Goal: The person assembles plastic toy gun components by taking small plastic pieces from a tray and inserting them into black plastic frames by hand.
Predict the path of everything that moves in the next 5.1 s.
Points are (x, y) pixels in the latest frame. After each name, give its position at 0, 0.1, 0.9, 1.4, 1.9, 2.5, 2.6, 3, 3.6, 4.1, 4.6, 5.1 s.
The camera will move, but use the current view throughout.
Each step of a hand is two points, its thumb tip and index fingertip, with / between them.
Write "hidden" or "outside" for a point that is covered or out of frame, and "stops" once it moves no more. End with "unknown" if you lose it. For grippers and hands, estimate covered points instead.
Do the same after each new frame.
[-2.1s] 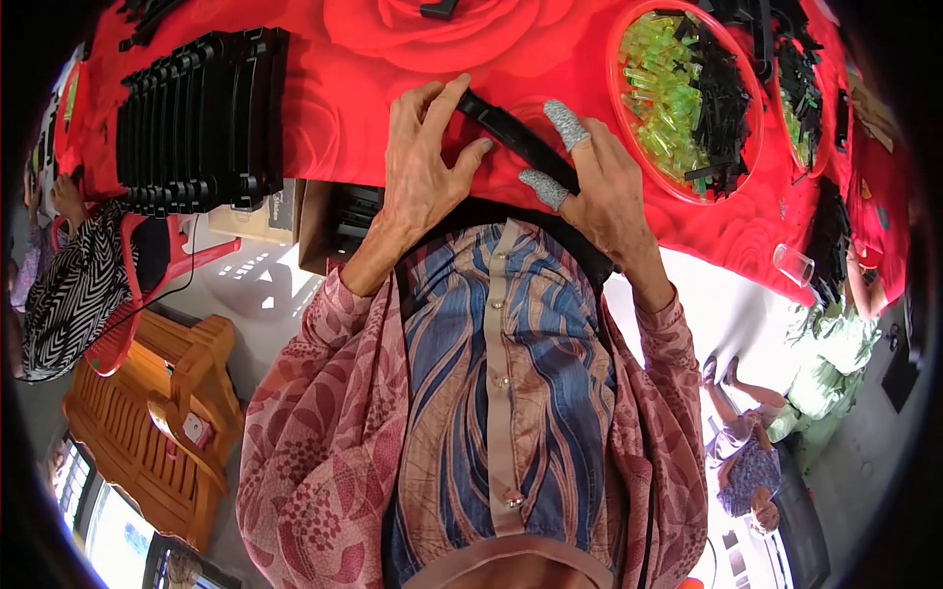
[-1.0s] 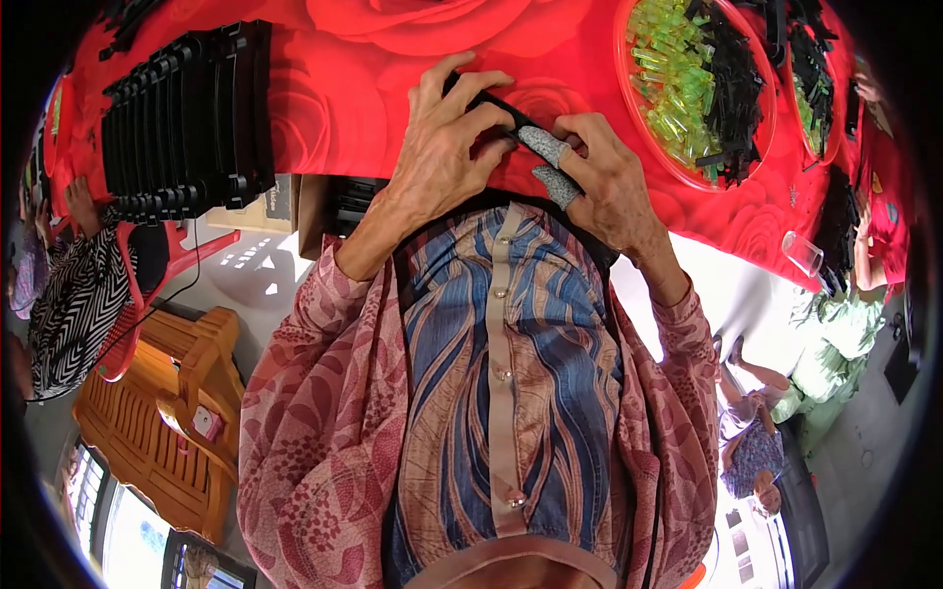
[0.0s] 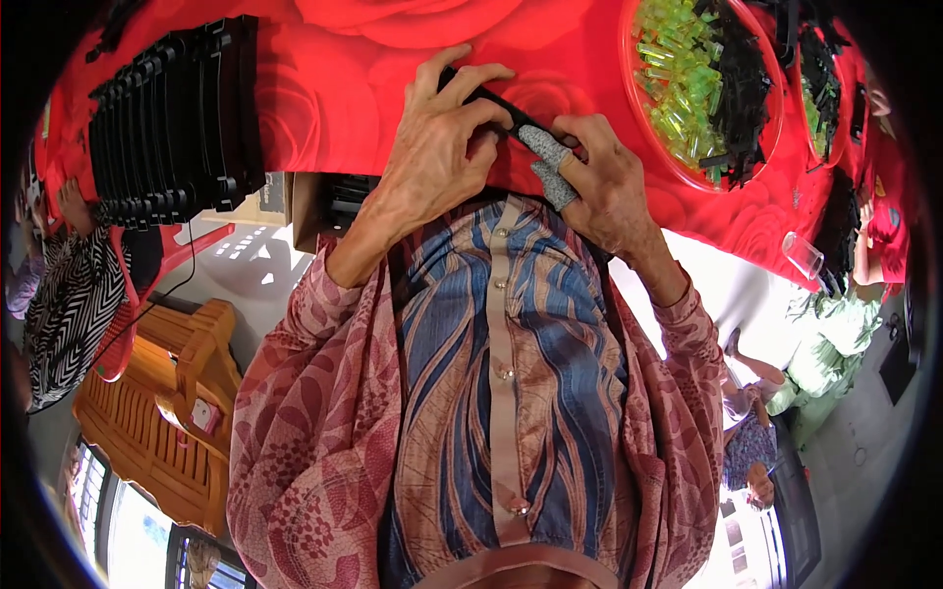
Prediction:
black plastic toy gun frame: (514, 116) (514, 118) (516, 114) (513, 116) (536, 115) (535, 122) (537, 121) (563, 114) stops
left hand: (484, 136)/(500, 125) (483, 137)/(499, 126) (483, 138)/(499, 117) (494, 132)/(505, 90) (481, 139)/(469, 112) (515, 191)/(494, 145) (522, 199)/(505, 153) (532, 193)/(544, 171) (512, 137)/(558, 110) (513, 133)/(563, 117) (527, 136)/(559, 117) (543, 137)/(563, 117)
right hand: (558, 183)/(555, 158) (552, 180)/(553, 156) (561, 178)/(549, 154) (560, 182)/(542, 151) (570, 135)/(581, 114) (551, 154)/(554, 122) (551, 157)/(556, 124) (568, 185)/(568, 132) (573, 215)/(578, 185) (559, 206)/(559, 173) stops

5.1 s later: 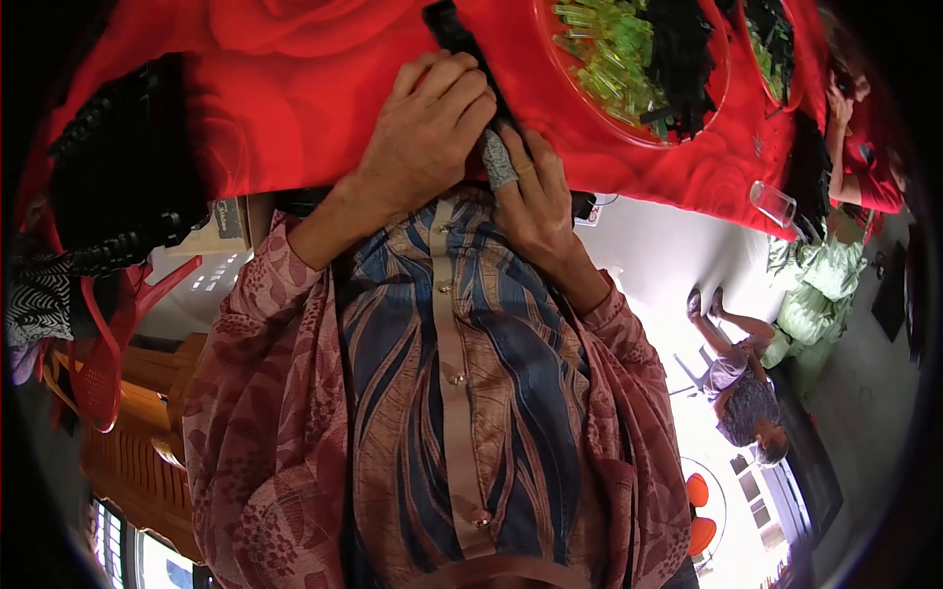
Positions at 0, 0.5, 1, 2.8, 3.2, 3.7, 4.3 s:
black plastic toy gun frame: (491, 96) (488, 99) (473, 105) (453, 59) (413, 80) (403, 97) (428, 97)
left hand: (468, 119)/(484, 95) (458, 114)/(481, 92) (442, 116)/(449, 103) (444, 111)/(435, 88) outside outside/(385, 21) outside/(418, 27)
right hand: (497, 180)/(500, 158) (519, 179)/(528, 166) (545, 147)/(575, 112) (462, 90)/(451, 68) (441, 143)/(431, 110) (413, 138)/(415, 120) (418, 123)/(418, 108)

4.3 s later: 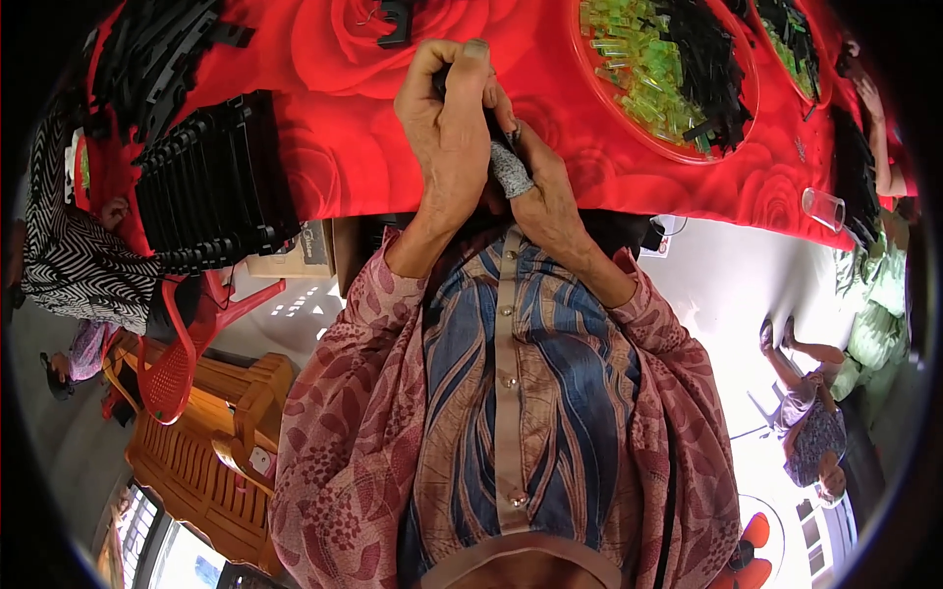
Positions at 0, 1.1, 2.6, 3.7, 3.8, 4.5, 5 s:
black plastic toy gun frame: (495, 133) (481, 119) (443, 102) (514, 54) (513, 55) (472, 91) (473, 100)
left hand: (474, 50)/(479, 74) (430, 37)/(451, 51) (352, 100)/(359, 91) (487, 128)/(477, 104) (467, 94)/(477, 84) (419, 27)/(425, 4) (429, 36)/(440, 10)
right hand: (489, 156)/(488, 143) (509, 160)/(510, 141) (616, 99)/(606, 69) (520, 103)/(517, 64) (521, 101)/(526, 61) (505, 118)/(517, 109) (492, 120)/(496, 120)

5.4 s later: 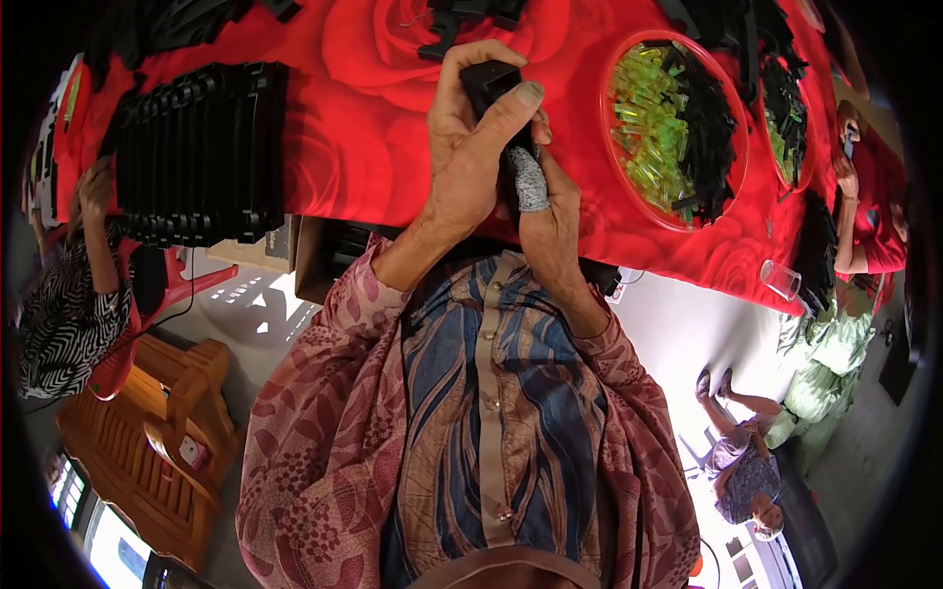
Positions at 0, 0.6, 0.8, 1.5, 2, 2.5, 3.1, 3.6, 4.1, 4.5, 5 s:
black plastic toy gun frame: (513, 135) (513, 136) (515, 137) (485, 140) (484, 148) (481, 147) (497, 143) (494, 143) (489, 154) (493, 160) (504, 164)
left hand: (533, 91)/(511, 57) (541, 105)/(514, 70) (546, 106)/(519, 68) (456, 67)/(451, 44) (441, 74)/(457, 45) (416, 63)/(467, 57) (447, 62)/(495, 56) (445, 58)/(483, 56) (408, 50)/(458, 51) (399, 61)/(449, 62) (442, 69)/(486, 64)
right hand: (514, 162)/(506, 147) (518, 165)/(504, 146) (519, 163)/(504, 144) (529, 201)/(509, 175) (506, 186)/(489, 184) (495, 188)/(477, 177) (504, 177)/(504, 174) (515, 201)/(504, 185) (505, 249)/(533, 186) (507, 251)/(547, 179) (517, 215)/(519, 188)

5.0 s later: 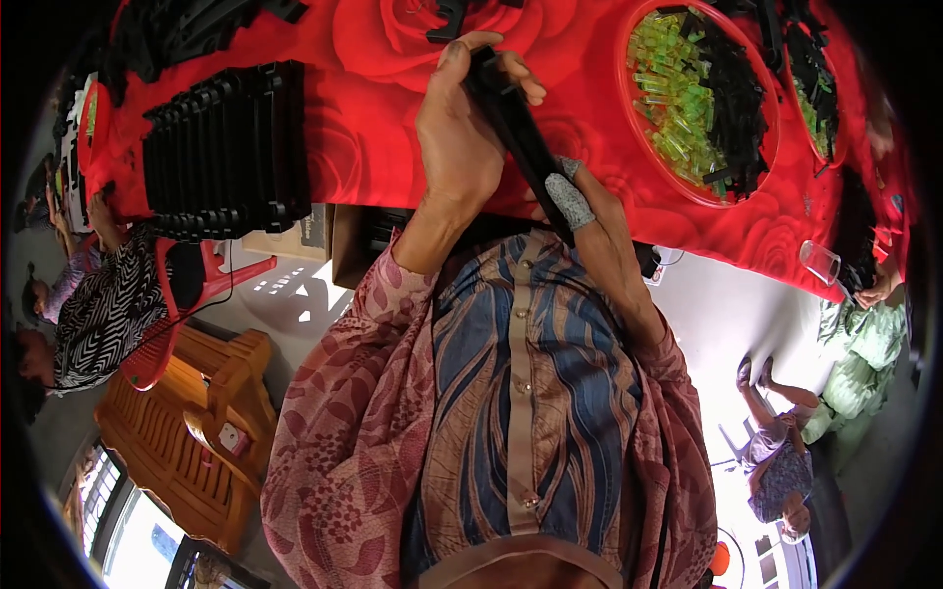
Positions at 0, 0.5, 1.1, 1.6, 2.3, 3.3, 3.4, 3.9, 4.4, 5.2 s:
black plastic toy gun frame: (523, 140) (514, 132) (553, 137) (550, 136) (546, 129) (541, 129) (541, 130) (542, 129) (558, 151) (549, 156)
left hand: (446, 49)/(492, 40) (446, 46)/(485, 44) (512, 137)/(512, 71) (533, 148)/(552, 108) (535, 144)/(554, 103) (531, 147)/(550, 105) (533, 150)/(551, 107) (531, 147)/(550, 104) (510, 129)/(513, 68) (487, 140)/(478, 83)
right hand: (542, 192)/(544, 165) (530, 203)/(547, 171) (592, 210)/(588, 185) (584, 207)/(588, 187) (577, 190)/(576, 168) (586, 201)/(578, 180) (586, 204)/(578, 181) (581, 198)/(580, 177) (583, 206)/(615, 165) (598, 208)/(614, 175)

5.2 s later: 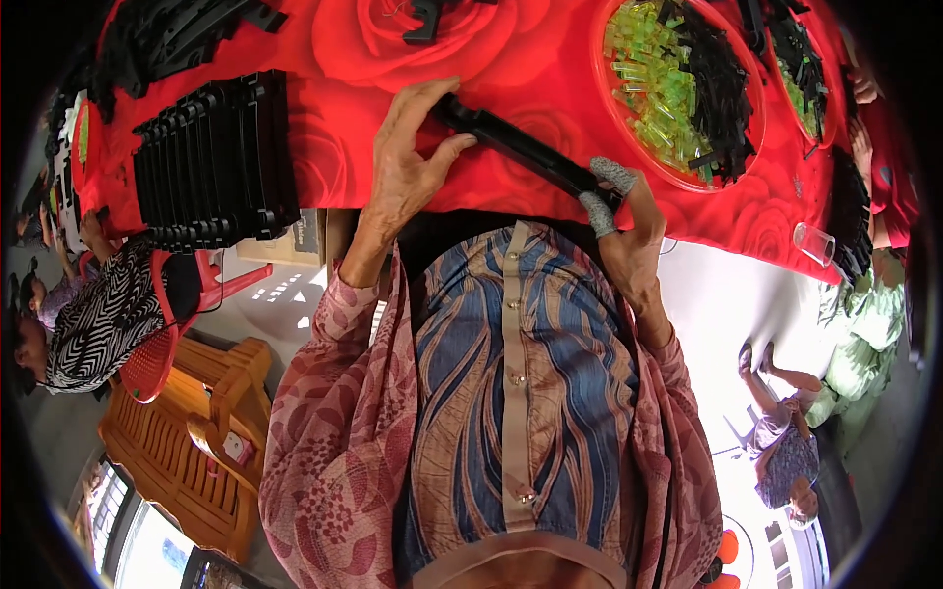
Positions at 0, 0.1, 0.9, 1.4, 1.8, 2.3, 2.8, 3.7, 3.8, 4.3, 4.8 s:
black plastic toy gun frame: (530, 150) (523, 151) (495, 149) (492, 141) (254, 135) (245, 139) (244, 136) (236, 150) stops
black plastic toy gun frame: hidden hidden hidden hidden hidden hidden hidden outside outside outside (492, 74)
left hand: (468, 138)/(456, 81) (459, 144)/(446, 88) (464, 176)/(453, 128) (479, 168)/(481, 136) (264, 159)/(234, 150) (247, 162)/(222, 156) (266, 144)/(246, 134) outside outside outside (468, 135)/(441, 110)
right hand: (584, 201)/(597, 166) (585, 196)/(596, 162) (607, 175)/(607, 156) (623, 180)/(637, 155) (609, 174)/(618, 153) (606, 173)/(611, 153) (597, 176)/(603, 156) (585, 180)/(593, 166) (583, 179)/(590, 165) (584, 180)/(589, 166) (586, 185)/(596, 175)

